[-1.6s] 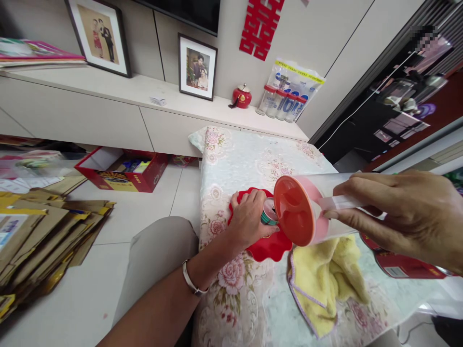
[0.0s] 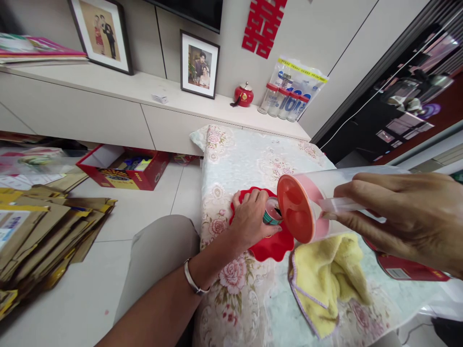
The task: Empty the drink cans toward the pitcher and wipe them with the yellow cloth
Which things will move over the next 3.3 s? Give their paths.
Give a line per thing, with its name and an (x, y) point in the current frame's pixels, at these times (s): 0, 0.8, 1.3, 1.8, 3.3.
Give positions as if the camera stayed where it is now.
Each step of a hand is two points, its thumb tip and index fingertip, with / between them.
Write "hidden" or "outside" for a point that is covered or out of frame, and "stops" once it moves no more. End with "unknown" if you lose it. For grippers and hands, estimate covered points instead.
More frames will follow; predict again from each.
clear pitcher with orange lid: (331, 202) (326, 206) (339, 165) (307, 166) (315, 165)
yellow cloth: (327, 278) (327, 278) (327, 278) (327, 278) (317, 243)
left hand: (277, 226)/(269, 207) (275, 224)/(269, 208) (274, 227)/(268, 207) (272, 225)/(271, 196) (279, 227)/(276, 207)
right hand: (340, 213)/(359, 218) (342, 203)/(348, 202) (393, 153)/(391, 158) (344, 160)/(337, 172) (294, 202)/(289, 203)

